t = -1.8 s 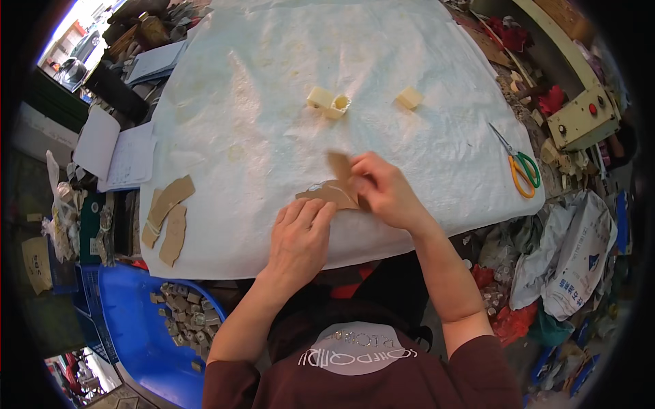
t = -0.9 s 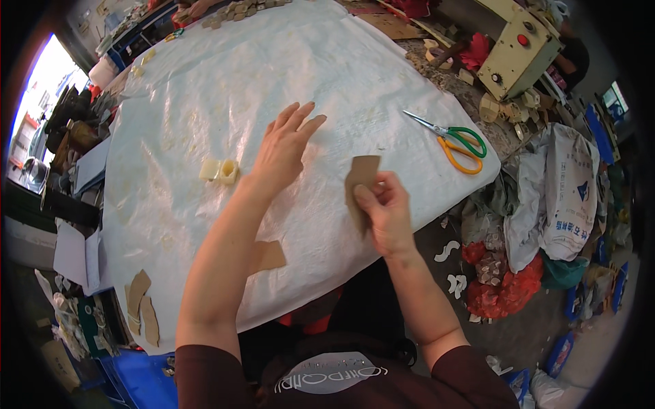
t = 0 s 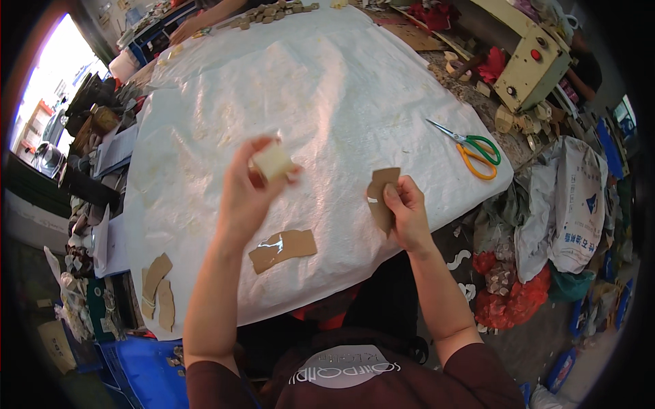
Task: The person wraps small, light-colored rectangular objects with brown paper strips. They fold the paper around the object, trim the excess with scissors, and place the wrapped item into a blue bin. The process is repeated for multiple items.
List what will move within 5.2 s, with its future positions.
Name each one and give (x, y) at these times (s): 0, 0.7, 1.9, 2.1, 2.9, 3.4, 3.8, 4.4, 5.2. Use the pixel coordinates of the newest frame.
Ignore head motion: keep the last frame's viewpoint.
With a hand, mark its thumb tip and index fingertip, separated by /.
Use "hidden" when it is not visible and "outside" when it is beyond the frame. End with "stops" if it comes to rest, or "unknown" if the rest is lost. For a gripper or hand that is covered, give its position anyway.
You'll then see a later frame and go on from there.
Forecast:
brown paper strip: (381, 199) (324, 315) (330, 313) (323, 309) (327, 299) (349, 292) (347, 294) (349, 298) (342, 296)
cream hollow plastic block: (272, 162) (299, 314) (304, 319) (306, 317) (303, 304) (305, 306) (311, 323) (316, 309) (316, 306)
left hand: (286, 181)/(273, 138) (308, 325)/(302, 300) (310, 331)/(307, 303) (306, 328)/(310, 298) (319, 322)/(310, 287) (315, 319)/(297, 287) (318, 337)/(312, 309) (331, 327)/(310, 298) (333, 314)/(310, 298)
right hand: (384, 188)/(379, 189) (319, 321)/(323, 313) (323, 320)/(328, 308) (320, 313)/(323, 296) (322, 319)/(314, 284) (321, 325)/(320, 300) (333, 313)/(338, 306) (335, 314)/(335, 303) (339, 301)/(343, 295)

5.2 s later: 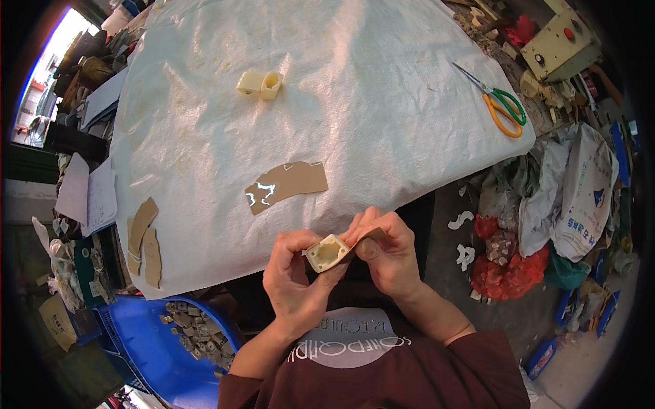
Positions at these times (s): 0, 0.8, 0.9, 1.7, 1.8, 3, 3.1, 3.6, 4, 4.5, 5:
brown paper strip: (358, 243) (353, 247) (353, 246) (339, 252) (340, 252) (345, 263) (343, 259) (340, 250) (340, 241) (321, 233) (335, 246)
cream hollow plastic block: (327, 254) (330, 245) (330, 245) (337, 254) (337, 254) (346, 261) (343, 258) (340, 250) (340, 241) (322, 233) (336, 247)
left hand: (346, 265)/(320, 244) (351, 259)/(319, 226) (351, 259)/(321, 227) (345, 261)/(341, 224) (344, 259)/(342, 225) (368, 269)/(336, 252) (366, 263)/(333, 249) (360, 251)/(330, 245) (351, 243)/(333, 238) (338, 248)/(313, 221) (345, 268)/(328, 229)
right hand: (355, 249)/(360, 242) (350, 250)/(359, 240) (351, 251)/(359, 240) (342, 274)/(363, 257) (343, 274)/(364, 255) (362, 249)/(344, 227) (359, 241)/(341, 224) (359, 239)/(342, 229) (345, 253)/(337, 224) (357, 250)/(349, 206) (357, 247)/(345, 227)

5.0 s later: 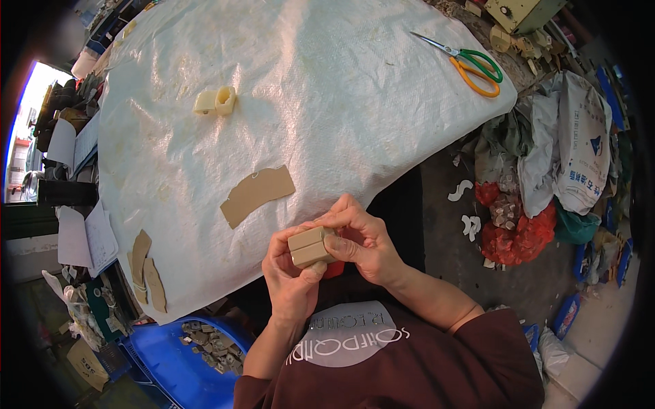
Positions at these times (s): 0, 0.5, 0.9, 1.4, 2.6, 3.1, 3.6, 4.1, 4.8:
brown paper strip: (310, 247) (324, 250) (326, 250) (314, 252) (311, 260) (298, 253) (306, 255) (320, 239) (314, 244)
cream hollow plastic block: (311, 247) (321, 253) (327, 255) (314, 255) (313, 262) (301, 262) (306, 257) (311, 234) (315, 247)
left hand: (324, 268)/(303, 230) (316, 280)/(314, 212) (334, 281)/(330, 222) (316, 268)/(328, 234) (286, 241)/(314, 215) (244, 251)/(288, 202) (254, 263)/(288, 207) (312, 246)/(301, 205) (299, 252)/(311, 221)
right hand: (332, 245)/(317, 226) (326, 273)/(305, 242) (325, 258)/(308, 240) (326, 257)/(307, 242) (312, 272)/(305, 251) (327, 289)/(313, 230) (312, 282)/(288, 255) (326, 249)/(320, 216) (324, 252)/(316, 232)

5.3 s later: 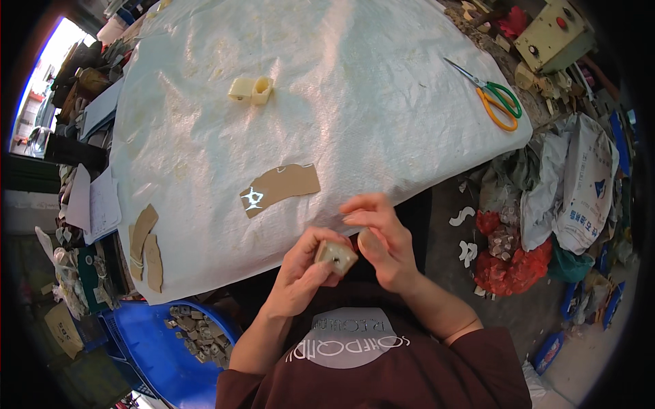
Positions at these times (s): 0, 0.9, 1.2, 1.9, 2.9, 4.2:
brown paper strip: (330, 254) (341, 254) (338, 253) (339, 243) (314, 248) (289, 250)
cream hollow plastic block: (336, 258) (345, 259) (342, 258) (337, 248) (309, 254) (290, 254)
left hand: (329, 261)/(338, 237) (336, 253)/(350, 242) (337, 254)/(351, 241) (318, 237)/(338, 223) (330, 250)/(303, 220) (310, 248)/(280, 232)
right hand: (359, 241)/(347, 222) (350, 238)/(326, 243) (350, 244)/(324, 238) (350, 238)/(317, 229) (336, 255)/(313, 232) (498, 111)/(500, 96)

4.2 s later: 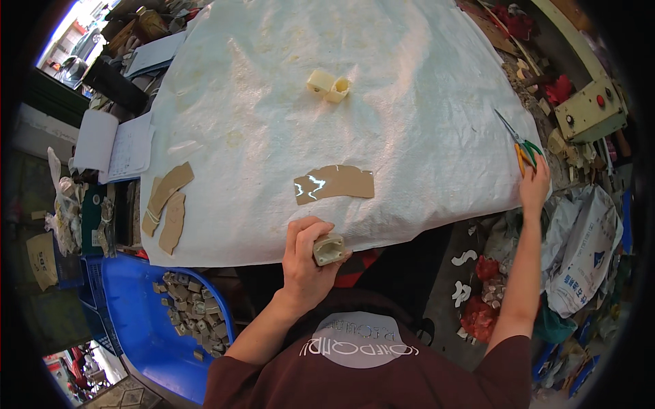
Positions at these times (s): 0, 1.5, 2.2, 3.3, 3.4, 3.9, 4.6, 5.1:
brown paper strip: (329, 245) (324, 254) (319, 260) (319, 271) (319, 273) (307, 281) (177, 318) hidden
brown paper strip: (334, 183) (334, 183) (334, 183) (334, 183) (334, 183) (334, 183) (334, 183) (317, 185)
cream hollow plastic block: (329, 249) (323, 256) (319, 258) (319, 272) (319, 274) (307, 281) (177, 318) hidden
green and orange scissors: (520, 146) (402, 259) (403, 251) (402, 260) (402, 261) (407, 268) (521, 138) (523, 148)
left hand: (345, 248)/(328, 226) (324, 256)/(317, 233) (330, 265)/(322, 239) (325, 286)/(335, 262) (326, 287)/(336, 263) (312, 293)/(318, 270) (188, 316)/(176, 309) (185, 292)/(178, 282)
right hand: (527, 167)/(531, 154) (416, 281)/(408, 239) (410, 258)/(408, 231) (407, 267)/(402, 242) (407, 265)/(402, 241) (412, 279)/(408, 252) (522, 148)/(526, 134) (333, 193)/(334, 181)

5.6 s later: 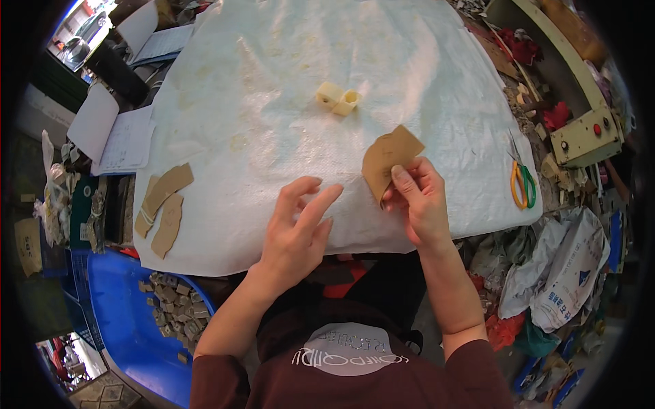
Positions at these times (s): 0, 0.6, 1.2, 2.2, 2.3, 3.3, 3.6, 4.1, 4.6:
brown paper strip: (387, 158) (395, 209) (393, 175) (403, 178) (407, 177) (378, 274) (387, 275) (386, 284) (384, 284)
cream hollow plastic block: (329, 95) (329, 95) hidden (288, 155) (299, 157) (297, 166) stops
cream hollow plastic block: (347, 102) (347, 102) (338, 96) (321, 187) (322, 186) (343, 245) (354, 258) (356, 261) (353, 278)
left hand: (323, 221)/(334, 198) (380, 210)/(396, 183) (334, 103)/(339, 82) (326, 200)/(321, 171) (326, 199)/(320, 169) (337, 247)/(336, 221) (341, 258)/(351, 230) (358, 279)/(356, 234) (349, 293)/(363, 263)
right hand: (395, 170)/(390, 172) (410, 196)/(424, 177) (395, 158)/(388, 153) (416, 159)/(405, 159) (421, 159)/(408, 160) (375, 277)/(378, 265) (379, 277)/(383, 264) (379, 284)/(384, 278) (375, 289)/(384, 281)

